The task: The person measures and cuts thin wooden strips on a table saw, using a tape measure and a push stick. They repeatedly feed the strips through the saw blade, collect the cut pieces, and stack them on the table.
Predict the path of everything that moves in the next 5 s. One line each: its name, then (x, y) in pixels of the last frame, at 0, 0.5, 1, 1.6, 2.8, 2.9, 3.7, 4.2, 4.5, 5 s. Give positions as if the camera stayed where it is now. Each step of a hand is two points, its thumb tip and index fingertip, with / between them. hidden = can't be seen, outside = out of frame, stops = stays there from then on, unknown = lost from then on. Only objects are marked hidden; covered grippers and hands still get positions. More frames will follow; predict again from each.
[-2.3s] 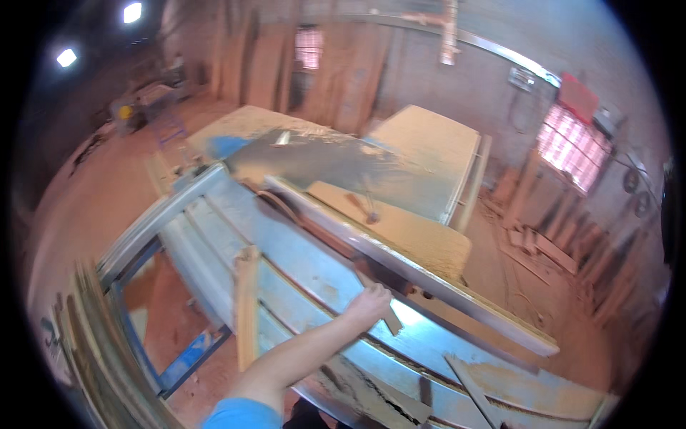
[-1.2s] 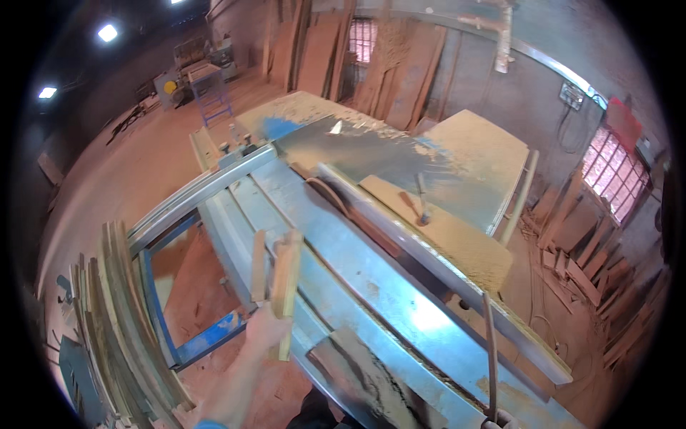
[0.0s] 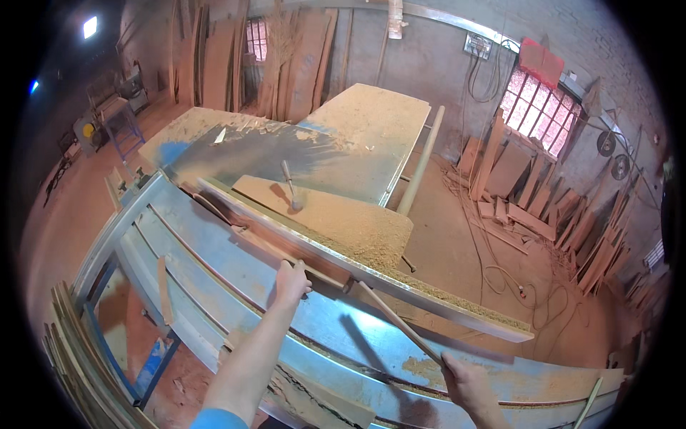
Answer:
thick wooden batten: (292, 261) (288, 259) (272, 246) (268, 242) (250, 233) (251, 233) (243, 223) (236, 220) (216, 212) (208, 211)
wooden push stick: (405, 327) (398, 308) (376, 292) (367, 287) (341, 274) (342, 274) (321, 260) (302, 253) (296, 248) (283, 239)
left hand: (300, 261)/(297, 268) (301, 263)/(295, 268) (287, 251)/(283, 258) (282, 249)/(278, 254) (260, 236)/(259, 244) (259, 236)/(259, 244) (250, 228)/(254, 239) (258, 235)/(258, 242) (224, 255)/(221, 259) (155, 325)/(148, 319)
right hand: (441, 373)/(441, 358) (434, 339)/(431, 328) (420, 323)/(417, 314) (409, 318)/(406, 307) (384, 305)/(380, 292) (383, 305)/(379, 292) (359, 291)/(357, 278) (335, 281)/(339, 272) (326, 276)/(329, 266) (310, 264)/(315, 258)

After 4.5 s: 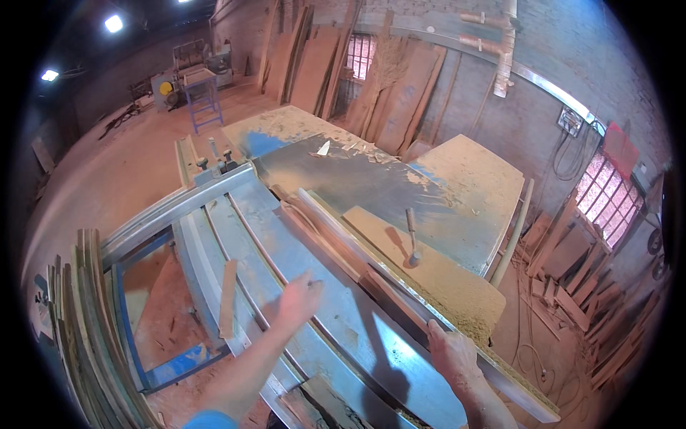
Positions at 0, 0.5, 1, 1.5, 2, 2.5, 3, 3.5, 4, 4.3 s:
thick wooden batten: (324, 238) (314, 233) (306, 222) (299, 212) (268, 176) (268, 173) (268, 173) (267, 173) (257, 162) (237, 176)
wooden push stick: (405, 304) (397, 292) (384, 277) (371, 264) (311, 206) (289, 207) (302, 306) hidden hidden hidden
thin wooden offcut strip: hidden hidden hidden hidden hidden (260, 202) (234, 266) (235, 272) stops
left hand: (317, 285)/(310, 286) (201, 325)/(195, 314) (207, 344)/(206, 345) (208, 344)/(207, 346) (217, 354)/(214, 348) (229, 340)/(223, 326) (224, 260)/(221, 257) (277, 176)/(273, 191) (266, 177)/(271, 178) (264, 209)/(266, 208)
right hand: (429, 339)/(433, 329) (418, 325)/(423, 319) (404, 310)/(409, 306) (392, 295)/(398, 293) (329, 209)/(330, 212) (298, 214)/(303, 215) (320, 331)/(324, 330) outside unknown

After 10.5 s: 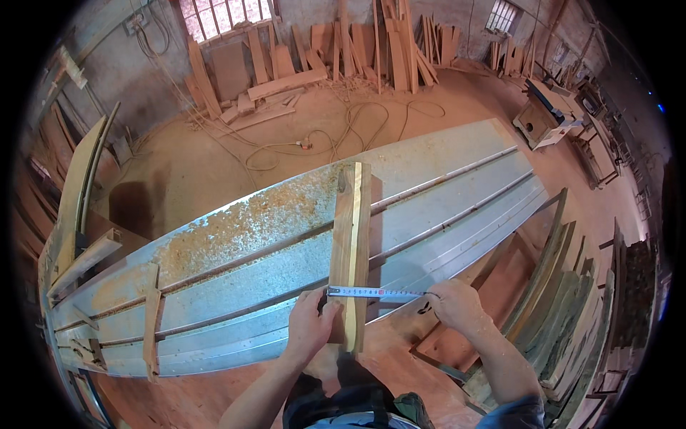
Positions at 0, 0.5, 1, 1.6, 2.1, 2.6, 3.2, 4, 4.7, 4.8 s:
orange tape measure: (442, 299) (443, 301) (444, 303) (385, 321) (263, 309) (249, 314) stops
left hand: (337, 304)/(329, 289) (336, 303)/(329, 289) (335, 300)/(332, 287) (297, 337)/(284, 320) (182, 408)/(181, 403) (133, 400)/(132, 397) (83, 312)/(78, 305) (57, 266)/(58, 263) (84, 299)/(84, 300) (83, 297)/(82, 299)
right hand: (431, 296)/(433, 299) (434, 302)/(432, 298) (433, 304)/(436, 304) (376, 287)/(380, 276) (267, 295)/(267, 278) (119, 337)/(114, 327) (108, 324)/(110, 320) (69, 249)/(76, 246) (82, 250)/(95, 251) (82, 249)/(95, 250)

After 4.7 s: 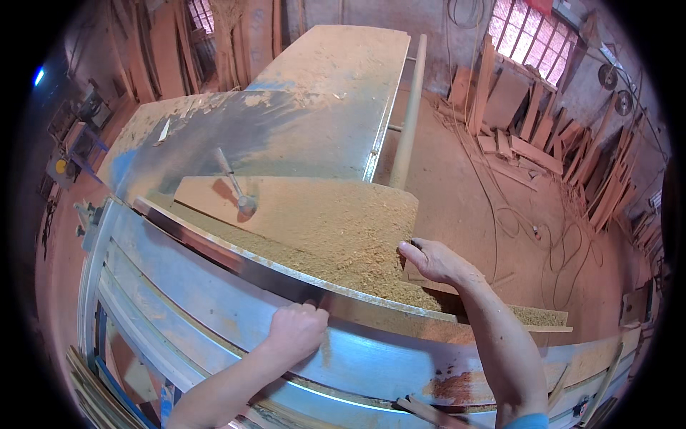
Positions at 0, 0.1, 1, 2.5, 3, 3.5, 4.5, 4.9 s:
wooden push stick: (437, 415) (437, 415) (437, 415) (445, 416) (615, 318) (511, 225) outside outside
sawdust-covered rip fence: (300, 234) (300, 234) (304, 231) (314, 214) stops
left hand: (319, 323)/(314, 324) (322, 322)/(316, 324) (365, 190)/(348, 185) (192, 377)/(179, 358) (237, 398)/(211, 385) (236, 403)/(211, 387) unknown
right hand: (400, 245)/(405, 252) (400, 242)/(403, 250) (389, 213)/(418, 204) (445, 424)/(455, 415) (594, 283)/(589, 274) (503, 195)/(504, 194) outside (577, 421)/(571, 423)

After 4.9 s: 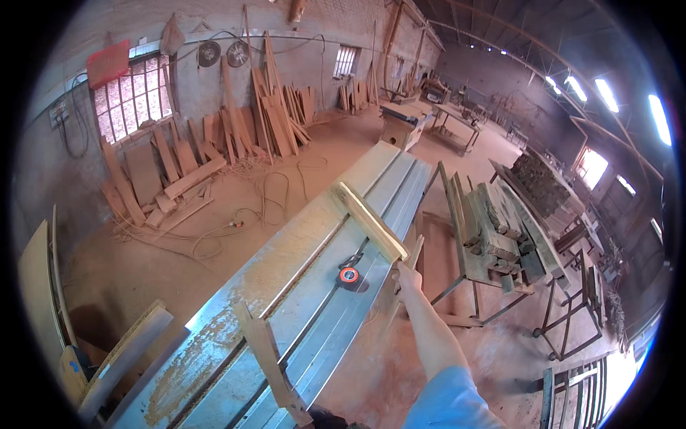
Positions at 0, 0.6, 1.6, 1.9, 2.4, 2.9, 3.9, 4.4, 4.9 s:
thick wooden batten: (367, 223) (369, 225) (363, 238) (295, 280) (240, 377) (323, 275) outside hidden hidden
wooden push stick: (403, 281) (397, 274) (403, 289) (387, 298) (360, 371) (409, 313) (243, 391) (183, 407) (129, 417)
right hand: (399, 264)/(397, 272) (396, 257)/(395, 262) (398, 276)/(387, 278) (375, 322)/(364, 311) (344, 379)/(333, 361) (399, 307)/(389, 307) (254, 408)/(253, 407) outside (167, 423)/(169, 413)

